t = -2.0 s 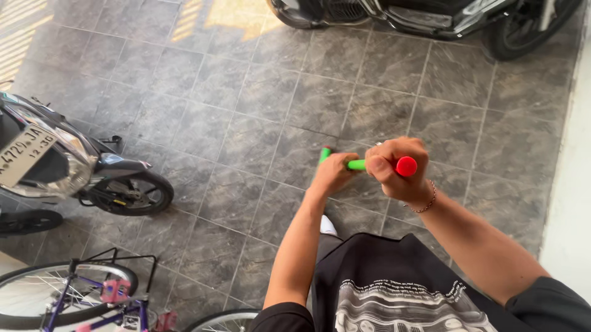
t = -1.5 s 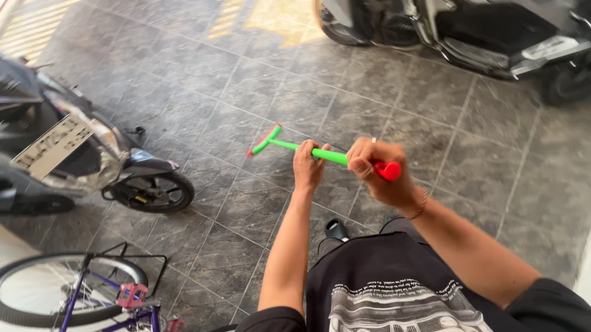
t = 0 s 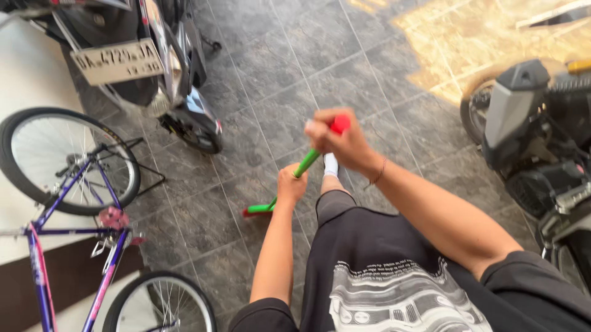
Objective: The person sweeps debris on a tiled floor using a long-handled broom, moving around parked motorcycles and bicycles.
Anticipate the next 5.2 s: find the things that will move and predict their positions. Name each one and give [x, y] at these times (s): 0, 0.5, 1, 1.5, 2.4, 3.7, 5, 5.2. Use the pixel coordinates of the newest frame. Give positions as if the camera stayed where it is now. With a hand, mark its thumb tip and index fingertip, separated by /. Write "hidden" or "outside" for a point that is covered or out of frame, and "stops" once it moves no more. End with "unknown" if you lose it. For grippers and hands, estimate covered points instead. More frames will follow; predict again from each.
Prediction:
green and red broom: [303, 167] outside outside outside outside outside outside outside
left hand: [304, 168]/[302, 173] outside/[357, 4] [427, 15]/[415, 25] outside outside outside outside outside
right hand: [308, 125]/[331, 139] outside outside outside outside outside outside outside

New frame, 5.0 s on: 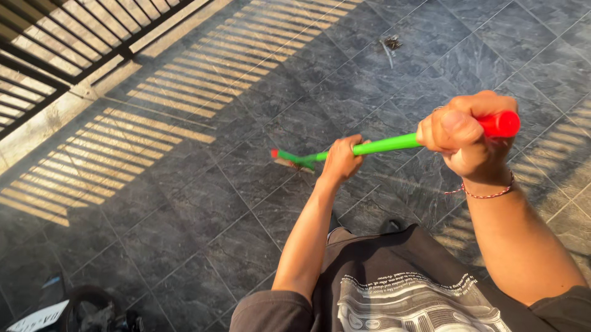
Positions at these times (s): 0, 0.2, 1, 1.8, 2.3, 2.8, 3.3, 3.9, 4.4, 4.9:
green and red broom: [363, 148] [347, 165] [332, 34] outside outside outside outside outside outside outside
left hand: [368, 142]/[358, 149] [352, 171]/[349, 170] [335, 53]/[329, 63] outside [329, 27]/[332, 33] outside [329, 16]/[324, 22] [408, 19]/[416, 13] [445, 29]/[444, 26] outside/[500, 1]
right hand: [448, 114]/[466, 145] [395, 102]/[420, 124] outside outside outside outside outside outside outside outside

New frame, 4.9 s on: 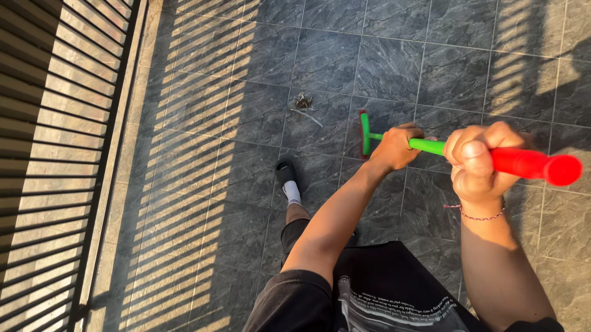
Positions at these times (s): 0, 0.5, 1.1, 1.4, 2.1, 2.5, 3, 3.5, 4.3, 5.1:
green and red broom: [417, 144] [330, 70] [288, 43] outside outside [229, 57] outside [254, 1] [162, 34] [260, 108]
small pile of debris: [303, 102] [258, 49] [302, 105] stops
left hand: [433, 140]/[423, 138] [349, 85]/[344, 88] [320, 57]/[319, 61] [298, 11]/[297, 21] outside [237, 74]/[227, 78] outside/[301, 12] [272, 26]/[268, 37] [195, 57]/[192, 65] [288, 116]/[277, 124]
right hand: [473, 140]/[479, 154] [353, 29]/[362, 48] outside/[283, 23] outside outside [257, 22]/[261, 21] outside outside [141, 17]/[153, 25] [301, 138]/[301, 148]

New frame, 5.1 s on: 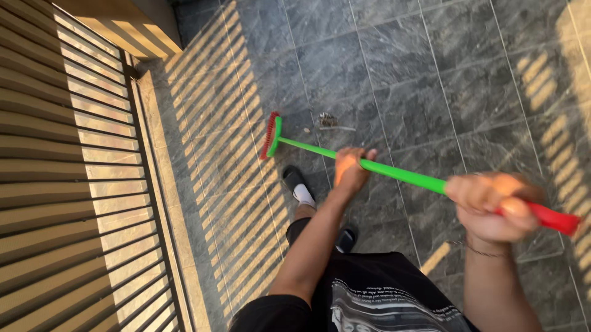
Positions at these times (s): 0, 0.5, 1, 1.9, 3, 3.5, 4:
green and red broom: [369, 166] [458, 217] [427, 224] [321, 132] [367, 117] [363, 127] [444, 122]
small pile of debris: [328, 120] [328, 120] [328, 120] [328, 120] [329, 85] [344, 84] [346, 81]
left hand: [378, 155]/[365, 165] [462, 218]/[450, 207] [418, 218]/[410, 209] [337, 142]/[330, 137] [381, 134]/[375, 126] [373, 145]/[369, 139] [452, 135]/[445, 127]
right hand: [513, 206]/[496, 210] outside [529, 257]/[517, 259] [404, 124]/[399, 148] [451, 151]/[444, 156] [447, 133]/[430, 156] [521, 213]/[535, 237]

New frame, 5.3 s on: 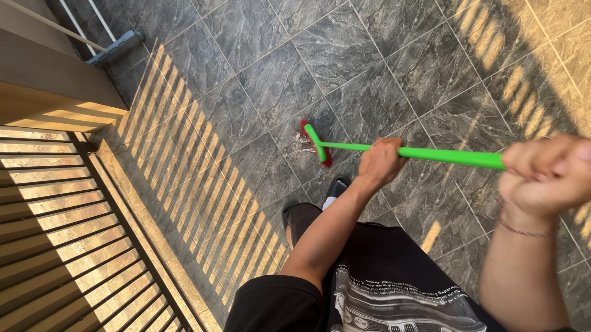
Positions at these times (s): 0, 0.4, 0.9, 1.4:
green and red broom: [408, 152] [441, 212] [382, 255] [429, 277]
left hand: [410, 154]/[399, 152] [445, 209]/[438, 203] [392, 248]/[392, 239] [426, 260]/[422, 252]
right hand: [583, 150]/[565, 163] [563, 308]/[555, 316] [433, 307]/[442, 317] outside

